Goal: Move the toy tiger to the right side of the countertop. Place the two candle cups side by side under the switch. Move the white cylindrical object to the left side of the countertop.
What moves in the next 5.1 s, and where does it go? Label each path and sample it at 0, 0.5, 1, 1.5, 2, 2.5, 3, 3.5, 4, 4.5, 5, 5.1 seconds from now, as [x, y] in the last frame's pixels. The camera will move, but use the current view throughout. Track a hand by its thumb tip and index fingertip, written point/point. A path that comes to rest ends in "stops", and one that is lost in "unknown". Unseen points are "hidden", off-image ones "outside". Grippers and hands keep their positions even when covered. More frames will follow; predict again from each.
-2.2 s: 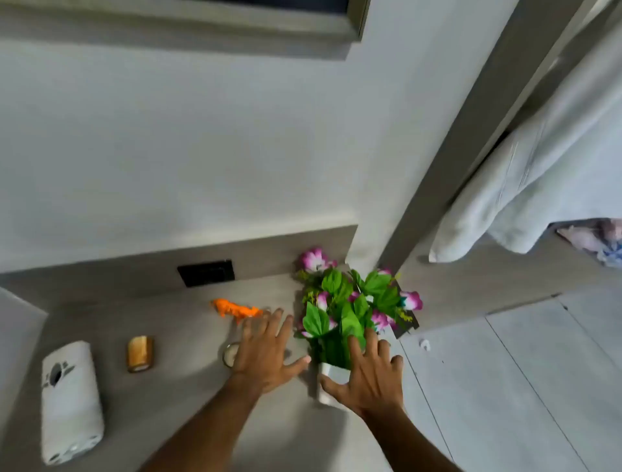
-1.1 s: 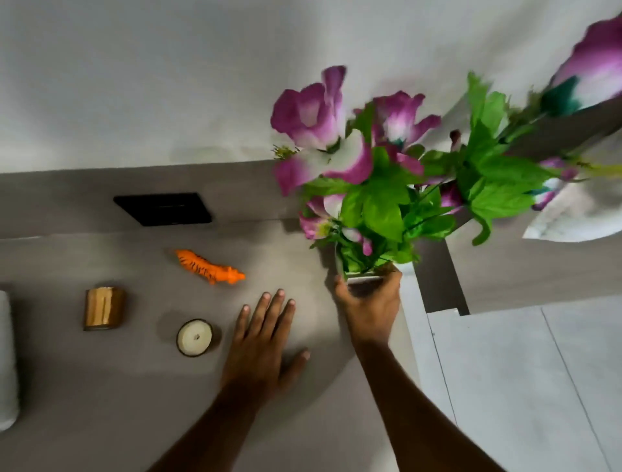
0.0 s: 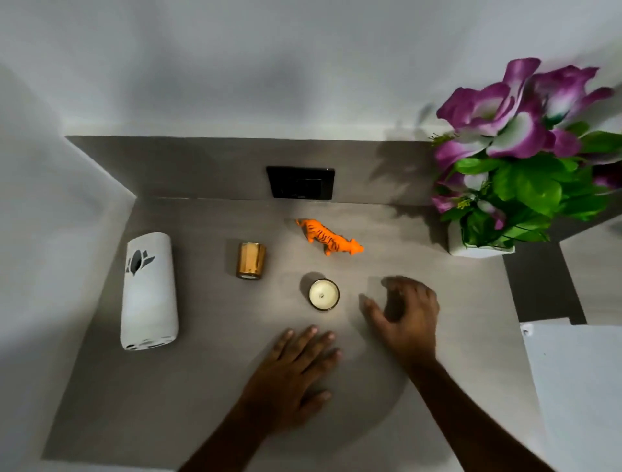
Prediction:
orange toy tiger: [329, 238] [332, 237] [405, 236] stops
gold candle cup: [324, 294] [324, 294] [324, 294] [324, 294] [343, 239] [344, 209] [343, 208] [338, 211] stops
gold candle cup: [251, 260] [251, 260] [251, 260] [251, 260] [233, 255] [266, 213] stops
white cylindrical air freshener: [149, 291] [149, 291] [149, 291] [149, 291] [149, 291] [149, 291] [149, 291] [149, 291] [154, 293] [115, 215] [101, 198] [102, 197]
left hand: [326, 395]/[335, 349] [325, 394]/[335, 349] [325, 393]/[337, 349] [258, 285]/[216, 278] [248, 250]/[238, 257] [282, 220]/[258, 207] [282, 210]/[257, 198] [286, 221]/[238, 201] [172, 277]/[106, 260] [159, 218]/[83, 212] [149, 195]/[70, 199] [156, 199]/[67, 209]
right hand: [366, 299]/[382, 286] [331, 245]/[343, 236] [395, 241]/[408, 252] [313, 330]/[345, 302] [323, 244]/[350, 232] [327, 210]/[353, 202] [327, 208]/[355, 200] [317, 221]/[356, 201] [224, 291]/[235, 258] [215, 291]/[229, 259] stops

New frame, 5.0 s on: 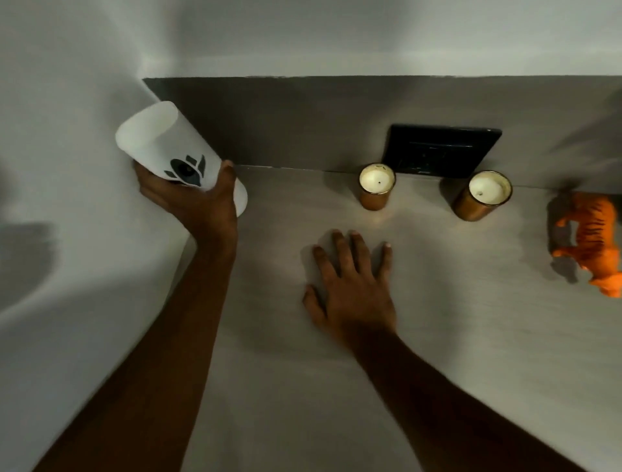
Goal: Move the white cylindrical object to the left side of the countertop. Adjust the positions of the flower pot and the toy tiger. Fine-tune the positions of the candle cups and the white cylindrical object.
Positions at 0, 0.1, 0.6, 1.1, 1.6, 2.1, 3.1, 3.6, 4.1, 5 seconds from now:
left hand: [234, 159]/[147, 159] [244, 163]/[144, 171] outside outside outside [555, 304]/[502, 255] [565, 307]/[513, 235] [380, 238]/[355, 225] [396, 191]/[363, 177] [381, 215]/[333, 183]
right hand: [304, 284]/[318, 245] [306, 286]/[316, 248] outside outside outside outside [621, 287]/outside [463, 251]/[509, 219] [463, 202]/[507, 188] [467, 226]/[506, 205]

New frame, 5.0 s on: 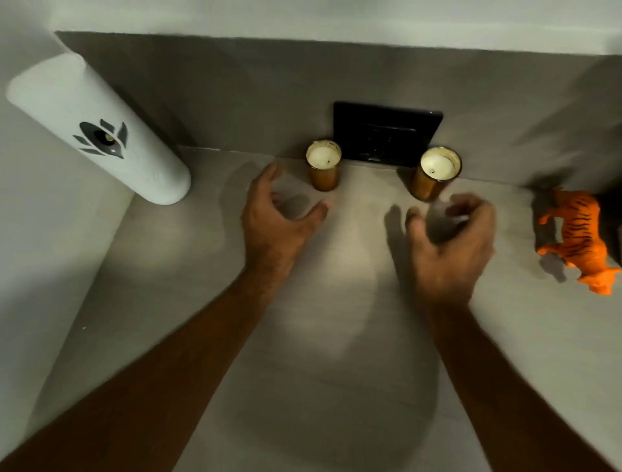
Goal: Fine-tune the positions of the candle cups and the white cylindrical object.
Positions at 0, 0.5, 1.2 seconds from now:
white cylindrical air freshener: [105, 134] [114, 134] [124, 121]
left hand: [326, 201]/[278, 165] [176, 175]/[102, 179] [179, 145]/[114, 149]
right hand: [407, 211]/[448, 191] [222, 255]/[237, 206] [215, 259]/[233, 204]

